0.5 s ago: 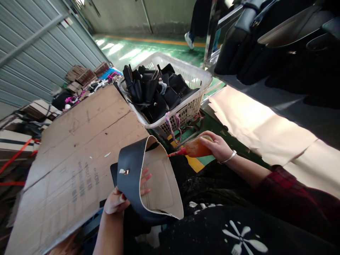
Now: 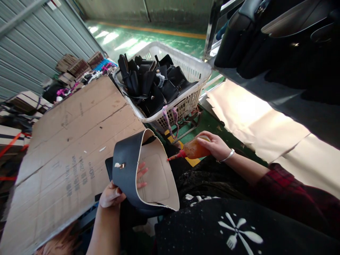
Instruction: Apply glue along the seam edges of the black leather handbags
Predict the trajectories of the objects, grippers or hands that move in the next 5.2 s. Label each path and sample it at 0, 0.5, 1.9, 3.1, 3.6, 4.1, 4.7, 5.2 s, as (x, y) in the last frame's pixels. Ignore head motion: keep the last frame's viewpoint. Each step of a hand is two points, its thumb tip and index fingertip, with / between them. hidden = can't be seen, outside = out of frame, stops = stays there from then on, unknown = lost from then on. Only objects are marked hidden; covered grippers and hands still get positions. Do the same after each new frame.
black leather handbag: (140, 174) (141, 173) (141, 171) hidden hidden (115, 165) (134, 155) (136, 155)
glue bottle with red nozzle: (194, 149) (199, 158) (200, 151) (203, 160) (201, 165) (208, 151) (207, 147) (197, 146)
left hand: (119, 190)/(130, 180) (120, 190)/(131, 173) (121, 189)/(132, 169) unknown
right hand: (196, 140)/(197, 140) (199, 148)/(199, 149) (202, 142)/(202, 144) (204, 151)/(205, 153) (201, 154)/(201, 154) (212, 140)/(203, 144) (212, 137)/(204, 140) (202, 136)/(202, 138)

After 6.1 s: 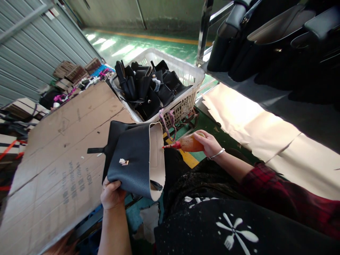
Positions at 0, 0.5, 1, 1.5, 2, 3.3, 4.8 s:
black leather handbag: (134, 159) (134, 158) (134, 158) (133, 158) (133, 157) (135, 156) (131, 149)
glue bottle with red nozzle: (190, 144) (190, 152) (193, 151) (191, 162) (192, 157) (195, 161) (189, 170)
left hand: (117, 182)/(114, 177) (118, 181)/(115, 173) (118, 181)/(115, 173) (119, 180)/(116, 173) (119, 180)/(116, 174) (121, 179)/(117, 173) (114, 167)/(108, 159)
right hand: (193, 134)/(194, 136) (191, 143)/(192, 145) (196, 142)/(196, 144) (192, 152)/(192, 153) (193, 148)/(194, 149) (196, 152)/(196, 152) (190, 157)/(177, 160)

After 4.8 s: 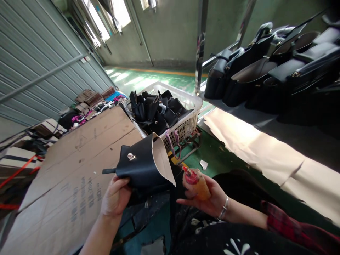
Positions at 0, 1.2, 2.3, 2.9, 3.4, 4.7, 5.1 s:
black leather handbag: (143, 163) (131, 171) (144, 182) (145, 181) stops
glue bottle with red nozzle: (197, 184) (208, 167) (210, 167) (199, 171) (201, 177) (205, 185) (204, 185)
left hand: (129, 178)/(125, 171) (119, 187)/(115, 185) (134, 186)/(130, 181) unknown
right hand: (196, 171)/(185, 175) (211, 156)/(202, 157) (213, 157)/(209, 160) (199, 161)/(200, 163) (199, 167)/(201, 169) (203, 173)/(204, 176) (203, 173)/(204, 175)

